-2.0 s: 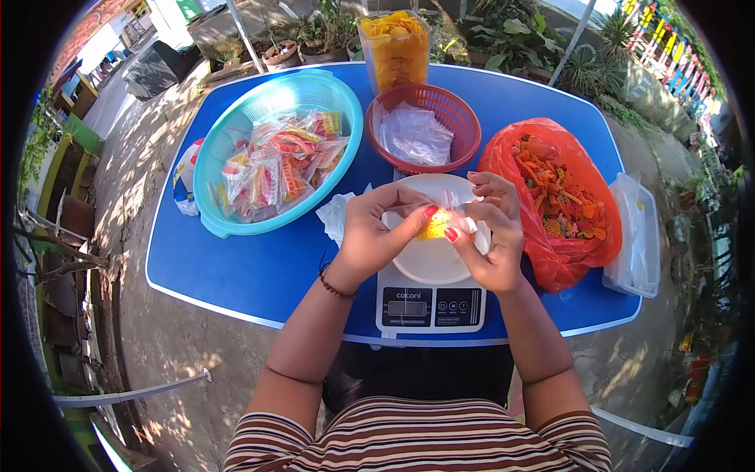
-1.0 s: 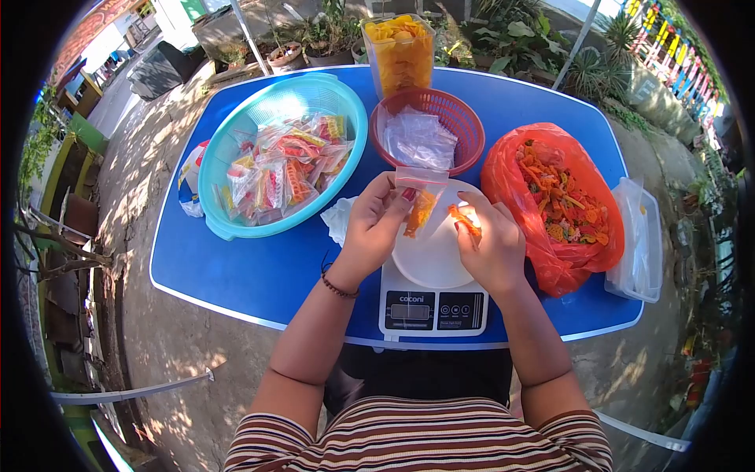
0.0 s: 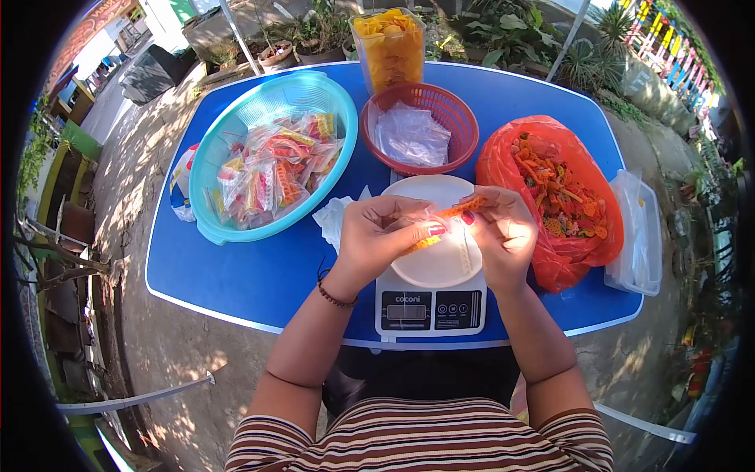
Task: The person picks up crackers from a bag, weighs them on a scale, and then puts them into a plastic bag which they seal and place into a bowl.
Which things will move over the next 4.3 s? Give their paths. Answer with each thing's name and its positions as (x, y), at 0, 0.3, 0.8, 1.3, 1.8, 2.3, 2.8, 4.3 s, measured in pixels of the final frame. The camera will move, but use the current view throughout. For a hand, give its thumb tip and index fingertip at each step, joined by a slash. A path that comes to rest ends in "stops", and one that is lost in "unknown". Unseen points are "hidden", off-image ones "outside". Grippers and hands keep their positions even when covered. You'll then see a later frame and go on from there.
small clear zip bag with crackers: (422, 231) (422, 235) (426, 235) (413, 218) (418, 224) (434, 228) (431, 222) (281, 181)
orange cracker: (461, 206) (460, 207) (449, 220) hidden hidden hidden hidden hidden
white stick cracker: (465, 250) (465, 250) (465, 250) (473, 225) (479, 201) (445, 215) hidden hidden
left hand: (428, 228)/(428, 204) (432, 229)/(433, 205) (431, 225)/(439, 207) (410, 195)/(419, 188) (420, 210)/(423, 192) (436, 229)/(440, 202) (423, 216)/(429, 194) (275, 202)/(270, 201)
right hand: (468, 217)/(475, 189) (475, 212)/(475, 192) (464, 226)/(464, 215) (450, 235)/(461, 220) (507, 194)/(504, 182) (465, 223)/(467, 215) (458, 228)/(462, 218) (333, 198)/(322, 192)

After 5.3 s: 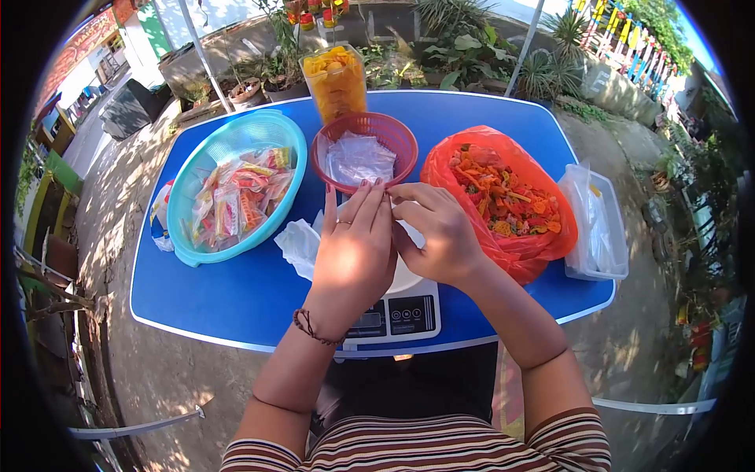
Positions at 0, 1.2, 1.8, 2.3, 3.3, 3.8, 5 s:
left hand: (387, 234)/(386, 198) (469, 210)/(476, 189) (466, 205)/(475, 189) (465, 195)/(472, 187) (469, 192)/(478, 178) (466, 183)/(467, 176) (467, 177)/(464, 171)
right hand: (401, 227)/(394, 212) (528, 192)/(528, 174) (527, 188)/(524, 167) (518, 198)/(517, 188) (512, 194)/(510, 180) (495, 204)/(495, 199) (521, 191)/(522, 173)

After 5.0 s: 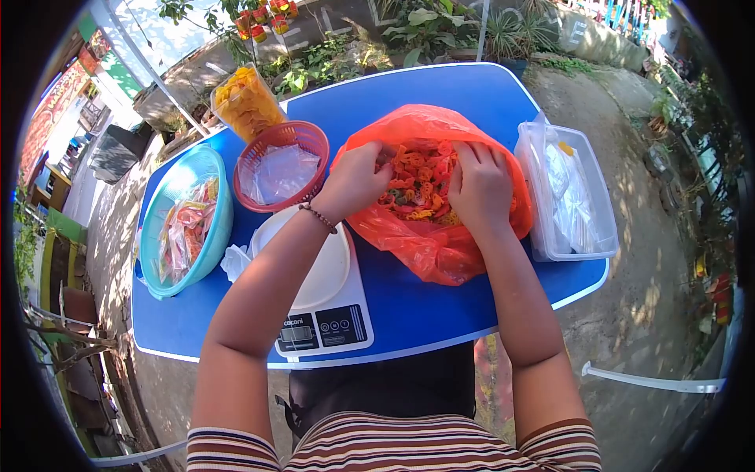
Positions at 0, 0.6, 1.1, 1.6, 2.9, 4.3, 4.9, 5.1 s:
long orange spiral cracker: hidden hidden (389, 163) (357, 190) hidden (355, 206) (306, 260) (295, 253)
yellow spiral cracker: hidden hidden hidden hidden (429, 178) (377, 216) (312, 262) (311, 273)
left hand: (388, 167)/(387, 160) (390, 168)/(386, 159) (392, 173)/(399, 167) (346, 167)/(357, 172) (408, 216)/(407, 199) (370, 217)/(372, 211) (309, 275)/(309, 254) (299, 262)/(302, 238)
right hand: (456, 169)/(453, 147) (431, 176)/(429, 165) (409, 196)/(408, 178) (396, 210)/(395, 194) (432, 185)/(427, 177) (385, 215)/(387, 198) (330, 270)/(323, 253) (330, 272)/(317, 247)

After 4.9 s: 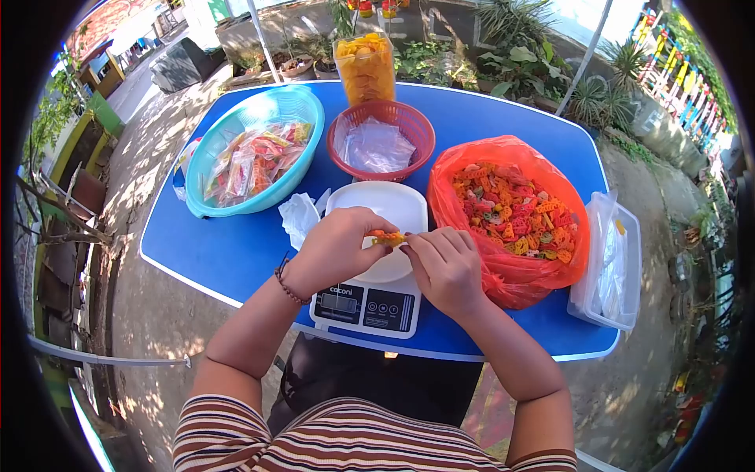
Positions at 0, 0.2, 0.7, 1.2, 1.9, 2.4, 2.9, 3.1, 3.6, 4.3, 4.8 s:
small clear zip bag: hidden hidden hidden hidden hidden hidden hidden hidden (373, 155) (371, 127) (364, 157)
long orange spiral cracker: (383, 236) (376, 225) hidden hidden hidden hidden (362, 246) stops
white spiral cracker: hidden hidden hidden hidden hidden (500, 192) (387, 207) (374, 216) stops
left hand: (386, 252)/(392, 232) (380, 235)/(392, 215) (450, 229)/(463, 219) (478, 193)/(488, 175) (486, 222)/(494, 212) (488, 197)/(487, 186) (367, 208)/(376, 199) (356, 191)/(363, 177) (357, 180)/(356, 164) (346, 179)/(343, 154) (328, 161)/(336, 150)
right hand: (409, 255)/(412, 236) (407, 256)/(406, 229) (491, 223)/(489, 209) (553, 215)/(551, 201) (533, 226)/(530, 207) (512, 209)/(514, 201) (406, 217)/(404, 207) (407, 200)/(403, 193) (380, 160)/(373, 148) (396, 127)/(396, 116) (396, 151)/(399, 145)

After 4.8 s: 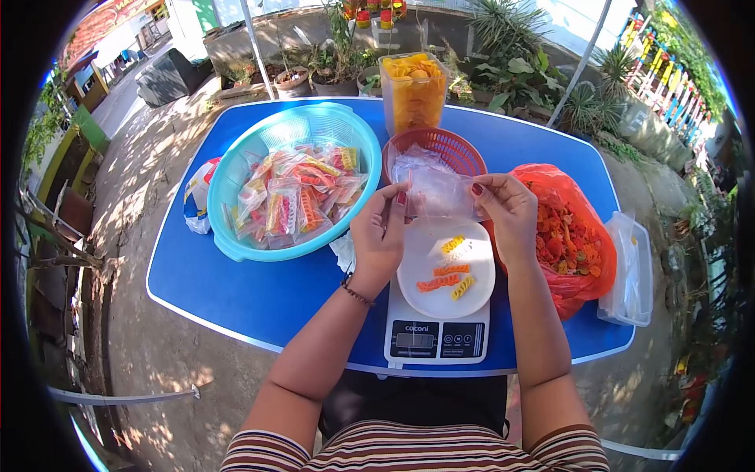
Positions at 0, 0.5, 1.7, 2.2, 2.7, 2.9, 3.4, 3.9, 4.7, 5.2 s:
small clear zip bag: (440, 194) (444, 202) (442, 238) (449, 234) (448, 247) (457, 232) (467, 211) (432, 220) (454, 241) (446, 231)
left hand: (401, 197)/(405, 184) (404, 200)/(409, 189) (434, 219)/(439, 213) (443, 237)/(442, 227) (440, 245)/(444, 233) (447, 236)/(447, 222) (443, 235)/(448, 226) (447, 242)/(446, 233) (447, 257)/(467, 224) (463, 263)/(431, 190)
right hand: (473, 188)/(474, 183) (480, 190)/(480, 190) (462, 244)/(461, 230) (472, 248)/(472, 226) (464, 252)/(464, 244) (476, 241)/(485, 233) (460, 251)/(467, 237) (465, 246)/(468, 237) (451, 256)/(456, 243) (464, 240)/(471, 222)

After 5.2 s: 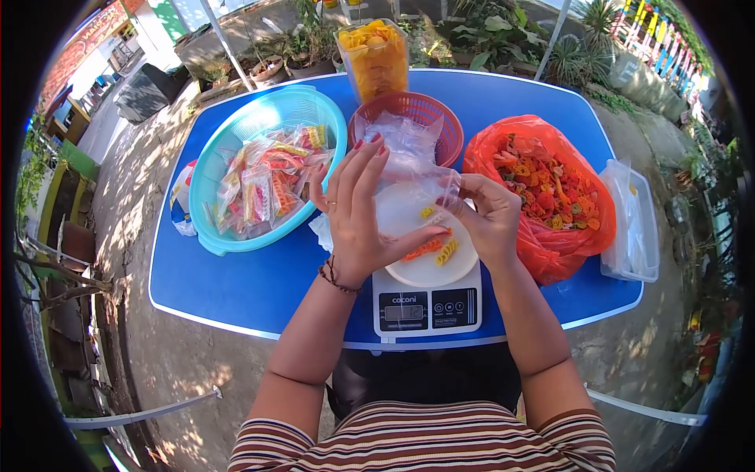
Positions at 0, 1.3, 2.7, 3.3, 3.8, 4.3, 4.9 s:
small clear zip bag: (415, 195) (403, 195) (401, 203) (403, 202) (407, 208) (382, 187) (403, 200)
short orange spiral cracker: (436, 235) (432, 235) (391, 212) (393, 212) (386, 208) (378, 203) (395, 207)
short yellow spiral cracker: (428, 212) hidden (438, 203) (446, 193) (425, 203) (379, 188) hidden
white spiral cracker: (433, 222) hidden hidden hidden hidden (428, 214) (432, 192)
left hand: (438, 226)/(385, 153) (425, 208)/(398, 170) (429, 209)/(404, 180) (430, 211)/(408, 181) (434, 216)/(420, 188) (418, 205)/(374, 162) (430, 212)/(405, 175)
right hand: (438, 202)/(443, 182) (439, 235)/(434, 222) (449, 205)/(438, 187) (448, 197)/(450, 187) (437, 211)/(438, 200) (435, 215)/(431, 205) (448, 204)/(449, 193)

